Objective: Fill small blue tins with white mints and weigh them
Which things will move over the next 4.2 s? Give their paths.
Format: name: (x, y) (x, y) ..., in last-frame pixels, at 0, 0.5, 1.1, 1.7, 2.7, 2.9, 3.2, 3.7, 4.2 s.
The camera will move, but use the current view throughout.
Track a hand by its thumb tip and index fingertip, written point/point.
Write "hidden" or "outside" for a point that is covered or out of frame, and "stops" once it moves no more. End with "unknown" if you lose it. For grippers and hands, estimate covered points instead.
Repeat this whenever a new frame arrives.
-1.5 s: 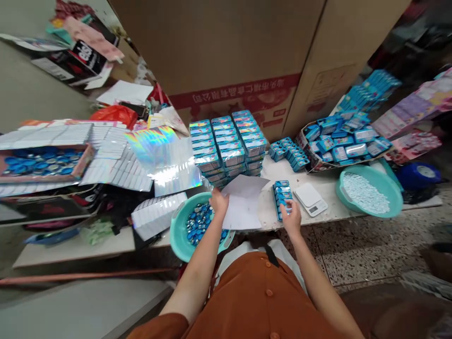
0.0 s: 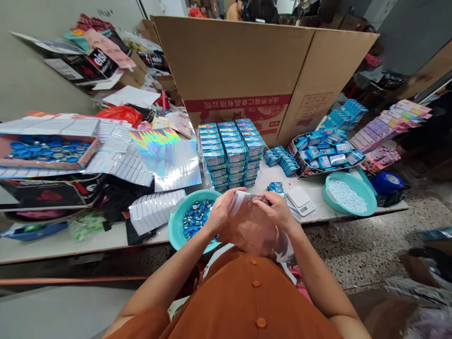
holographic sticker sheet with white backing: (253, 225) (245, 216) (243, 219) (243, 219) (242, 205) (238, 200) (244, 195) stops
small holographic sticker strip: hidden hidden hidden hidden (289, 199) (291, 191) (280, 195) (280, 198) (278, 199)
left hand: (237, 193)/(245, 191) (244, 196)/(248, 202) (240, 195)/(236, 209) (239, 194)/(238, 208) (233, 191)/(226, 185) (261, 196)/(259, 192) (275, 194)/(273, 195) (276, 197)/(274, 199) (274, 197)/(272, 199)
right hand: (254, 203)/(254, 203) (250, 197)/(244, 189) (247, 202)/(242, 193) (248, 201)/(242, 195) (286, 197)/(284, 198) (289, 196)/(288, 197) (286, 194)/(284, 196) (285, 196)/(285, 199) (284, 197)/(283, 200)

